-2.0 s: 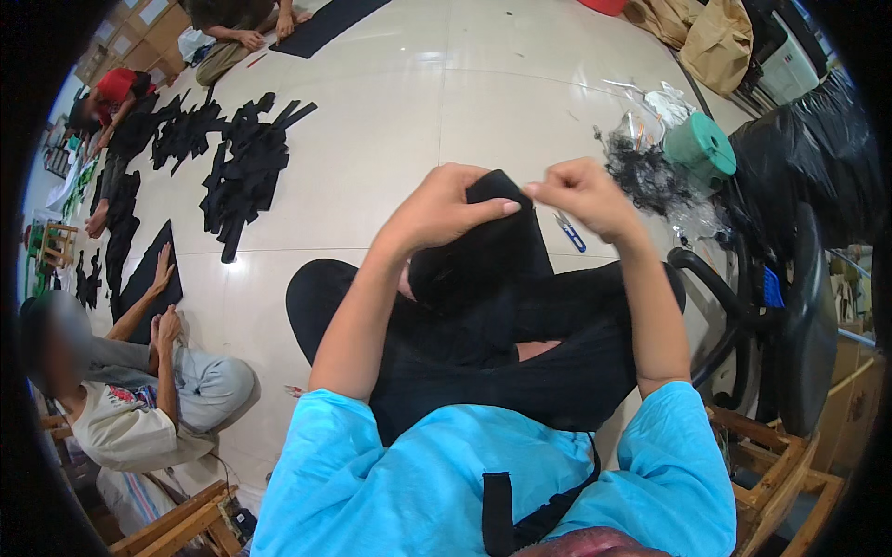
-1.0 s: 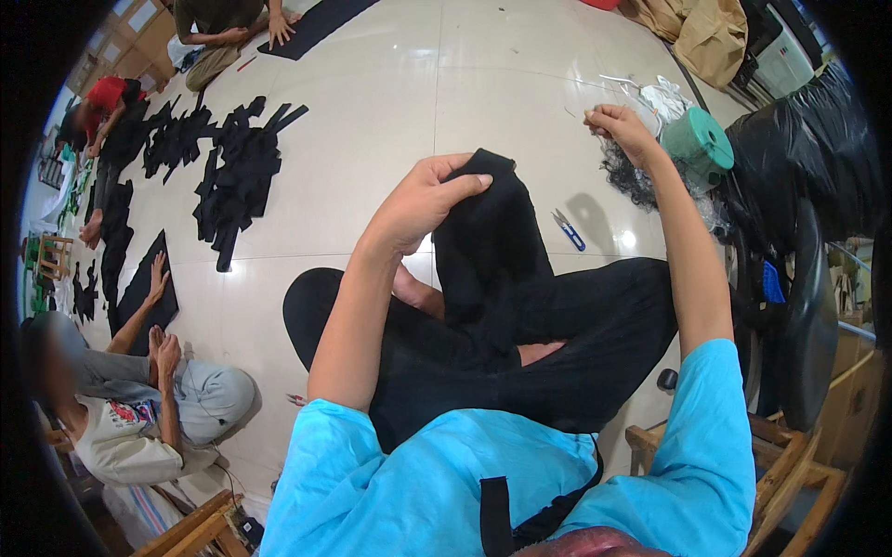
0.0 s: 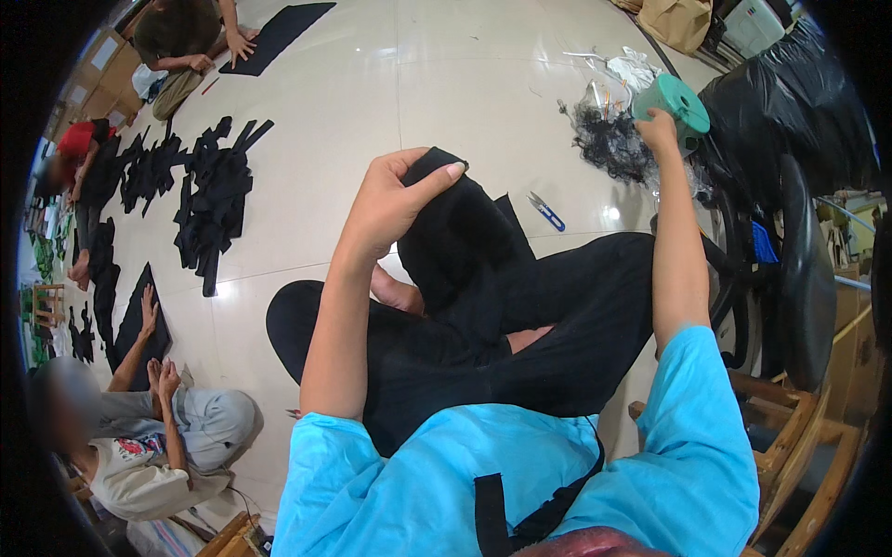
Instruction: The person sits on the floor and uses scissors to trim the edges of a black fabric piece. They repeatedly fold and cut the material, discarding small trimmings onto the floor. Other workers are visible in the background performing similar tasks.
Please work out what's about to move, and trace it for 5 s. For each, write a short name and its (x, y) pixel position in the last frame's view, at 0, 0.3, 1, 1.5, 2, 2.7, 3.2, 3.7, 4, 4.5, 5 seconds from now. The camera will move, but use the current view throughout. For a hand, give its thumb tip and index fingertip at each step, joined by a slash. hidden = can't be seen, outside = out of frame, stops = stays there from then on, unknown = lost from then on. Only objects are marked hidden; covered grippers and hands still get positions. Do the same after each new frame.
left hand: (459, 171)/(456, 180) (450, 164)/(453, 173) (437, 152)/(442, 153) (451, 154)/(459, 155) (453, 157)/(460, 161) (454, 157)/(463, 159) (452, 152)/(461, 158) (455, 156)/(464, 161) (456, 157)/(465, 161) (450, 150)/(461, 153) (442, 142)/(449, 145)
right hand: (639, 114)/(649, 109) (548, 80)/(534, 83) (462, 181)/(462, 173) (461, 182)/(454, 182) (463, 180)/(456, 184) (466, 183)/(454, 183) (478, 173)/(465, 174) (469, 182)/(457, 184) (474, 175)/(463, 177) (466, 180)/(458, 181) (461, 180)/(453, 182)

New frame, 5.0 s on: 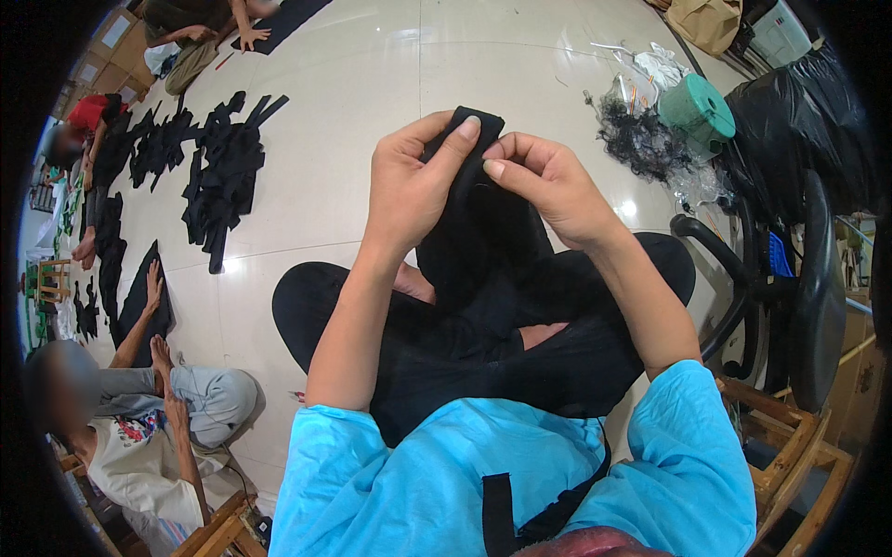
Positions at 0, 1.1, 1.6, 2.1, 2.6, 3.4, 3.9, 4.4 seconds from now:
small metal thread-picking tool: (484, 159) hidden hidden (504, 152) (499, 151) hidden hidden (487, 159)
left hand: (477, 124)/(482, 128) (484, 131)/(493, 132) (485, 134)/(494, 136) (496, 149)/(495, 149) (483, 136)/(490, 132) (490, 142)/(496, 137) (487, 139)/(493, 134) (466, 122)/(469, 123)
right hand: (494, 166)/(484, 168) (496, 167)/(486, 169) (501, 165)/(492, 164) (508, 154)/(503, 156) (506, 155)/(496, 145) (505, 161)/(501, 161) (506, 160)/(497, 161) (502, 174)/(503, 170)

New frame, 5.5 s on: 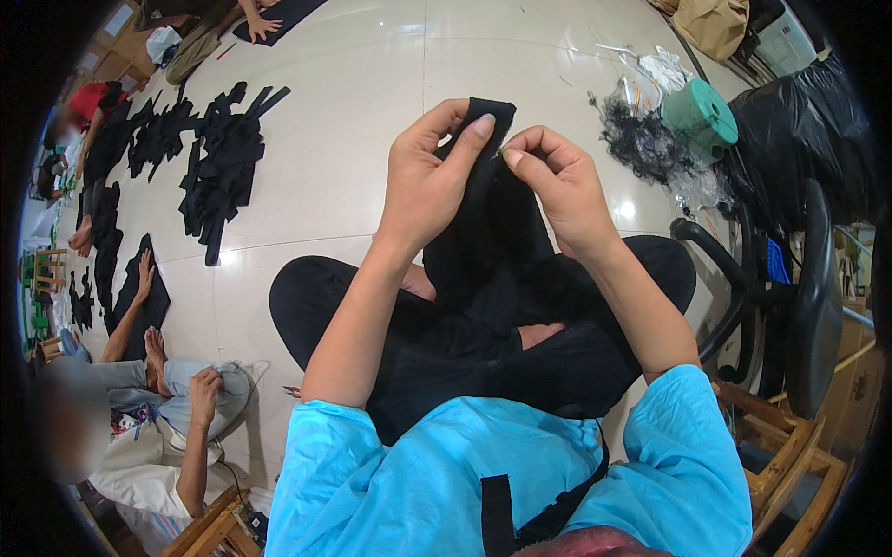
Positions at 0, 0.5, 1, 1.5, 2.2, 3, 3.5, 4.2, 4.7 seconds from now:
black fabric piece: (488, 219) (491, 217) (492, 219) (489, 219) (493, 224) (497, 211) (496, 216) (495, 222) (485, 240)
small metal thread-picking tool: (500, 150) (515, 139) (515, 137) (511, 147) (519, 135) (559, 119) (557, 119) (592, 100) hidden
left hand: (489, 124)/(494, 122) (496, 134)/(493, 120) (513, 149)/(500, 124) (503, 145)/(491, 124) (511, 167)/(501, 159) (495, 166)/(503, 158) (527, 173)/(513, 172) (515, 178)/(495, 186) (510, 186)/(493, 186)
right hand: (511, 156)/(505, 158) (524, 142)/(517, 142) (525, 139)/(515, 140) (520, 140)/(508, 134) (523, 134)/(517, 142) (567, 104)/(556, 112) (563, 107)/(554, 111) (597, 101)/(593, 104) (582, 104)/(576, 110)

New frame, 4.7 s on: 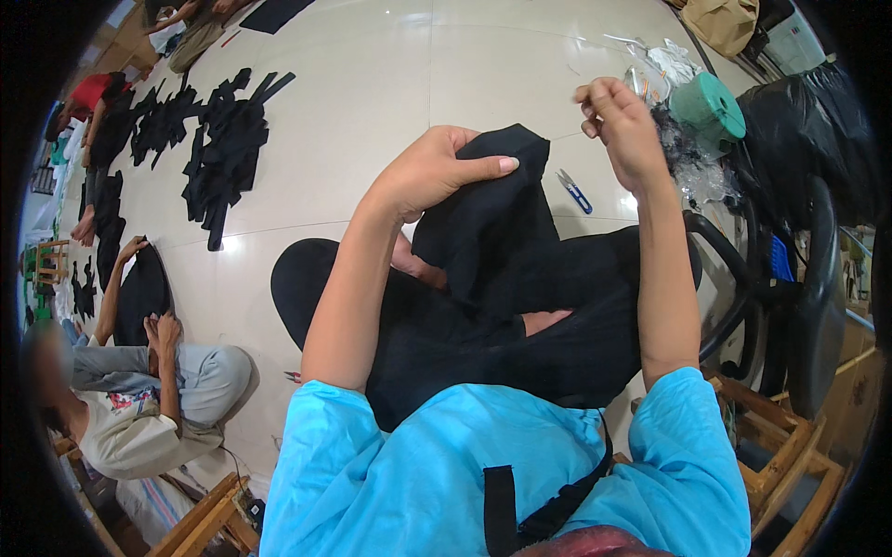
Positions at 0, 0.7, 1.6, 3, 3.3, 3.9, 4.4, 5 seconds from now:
black fabric piece: (491, 223) (468, 226) (474, 231) (482, 248) (519, 205) (522, 166) (475, 148) (360, 46)
left hand: (516, 169)/(499, 169) (491, 188)/(476, 178) (490, 204)/(478, 191) (486, 231)/(492, 202) (473, 197)/(476, 179) (442, 73)/(460, 93) (335, 32)/(364, 47) unknown
right hand: (590, 91)/(584, 97) (554, 131)/(558, 121) (696, 177)/(698, 160) (595, 190)/(614, 188) (663, 137)/(696, 167) (691, 166)/(712, 205) (702, 244)/(716, 263) (679, 277)/(675, 296)

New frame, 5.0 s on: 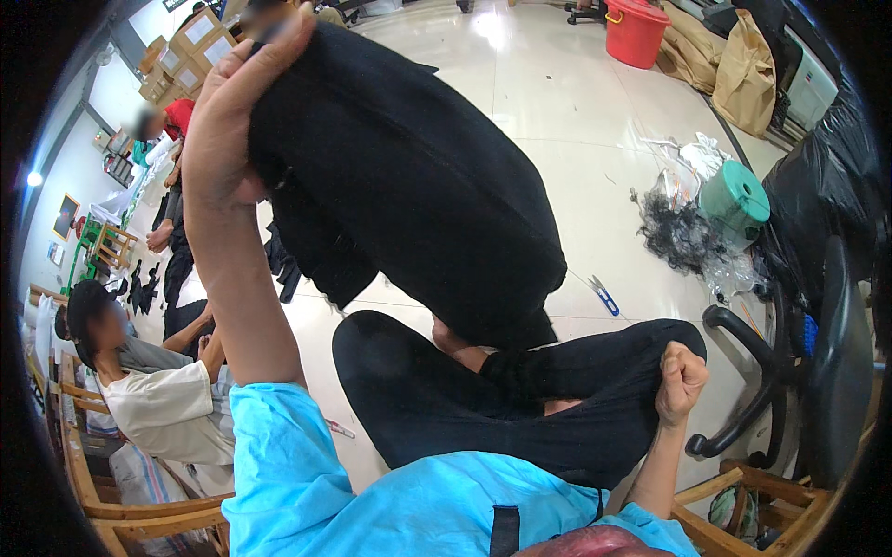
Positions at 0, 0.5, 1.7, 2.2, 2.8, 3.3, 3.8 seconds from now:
black fabric piece: (411, 188) (377, 240) (349, 371) (372, 379) (383, 384) stops
small metal thread-picking tool: hidden (571, 286) hidden hidden hidden (514, 323) (564, 291)
left hand: (284, 37)/(311, 33) (210, 26)/outside (220, 334)/(236, 332) (258, 361)/(276, 370) (262, 365)/(282, 373) (260, 365)/(279, 375) (253, 369)/(272, 372)
right hand: (670, 360)/(673, 379) (631, 228)/(597, 224) (395, 301)/(391, 300) (395, 356)/(429, 358) (477, 343)/(509, 340) (519, 320)/(546, 318) (560, 298)/(586, 297)

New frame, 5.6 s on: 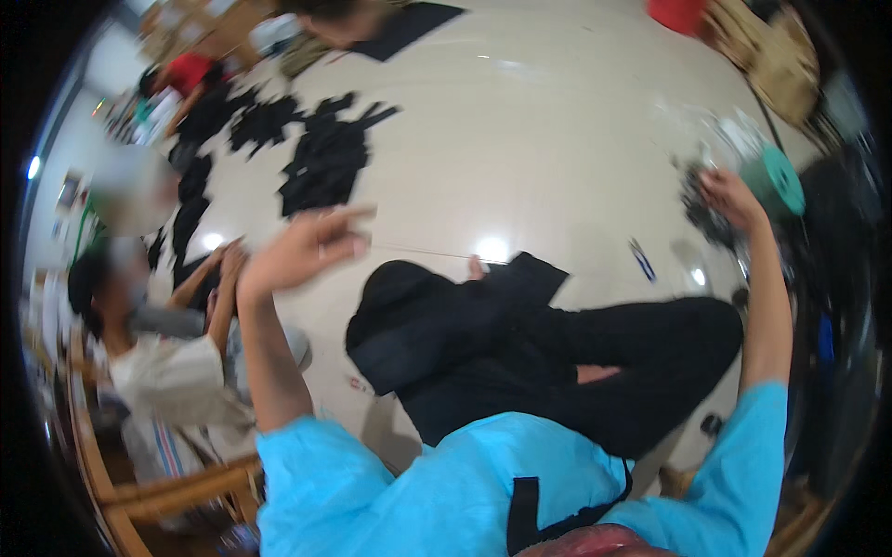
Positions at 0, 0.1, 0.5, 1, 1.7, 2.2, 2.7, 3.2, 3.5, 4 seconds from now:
black fabric piece: (439, 320) (457, 323) (472, 321) (479, 312) (461, 325) (484, 304) (479, 278) (499, 289) (504, 286) (495, 290)
small metal thread-picking tool: hidden hidden (780, 125) hidden hidden hidden hidden (532, 213) (525, 220) hidden
left hand: (363, 253)/(367, 215) (418, 293)/(419, 262) (460, 296)/(442, 281) (470, 297)/(457, 283) (490, 274)/(478, 266) (538, 215)/(533, 218) (447, 226)/(440, 220) (523, 215)/(529, 216) (515, 215)/(519, 218) (480, 211)/(498, 229)
right hand: (702, 177)/(700, 183) (739, 207)/(740, 191) (773, 139)/(775, 134) (703, 264)/(711, 245) (539, 211)/(536, 192) (585, 247)/(559, 223) (550, 197)/(543, 208) (540, 222)/(532, 227) (532, 232)/(537, 238) (632, 239)/(639, 233)

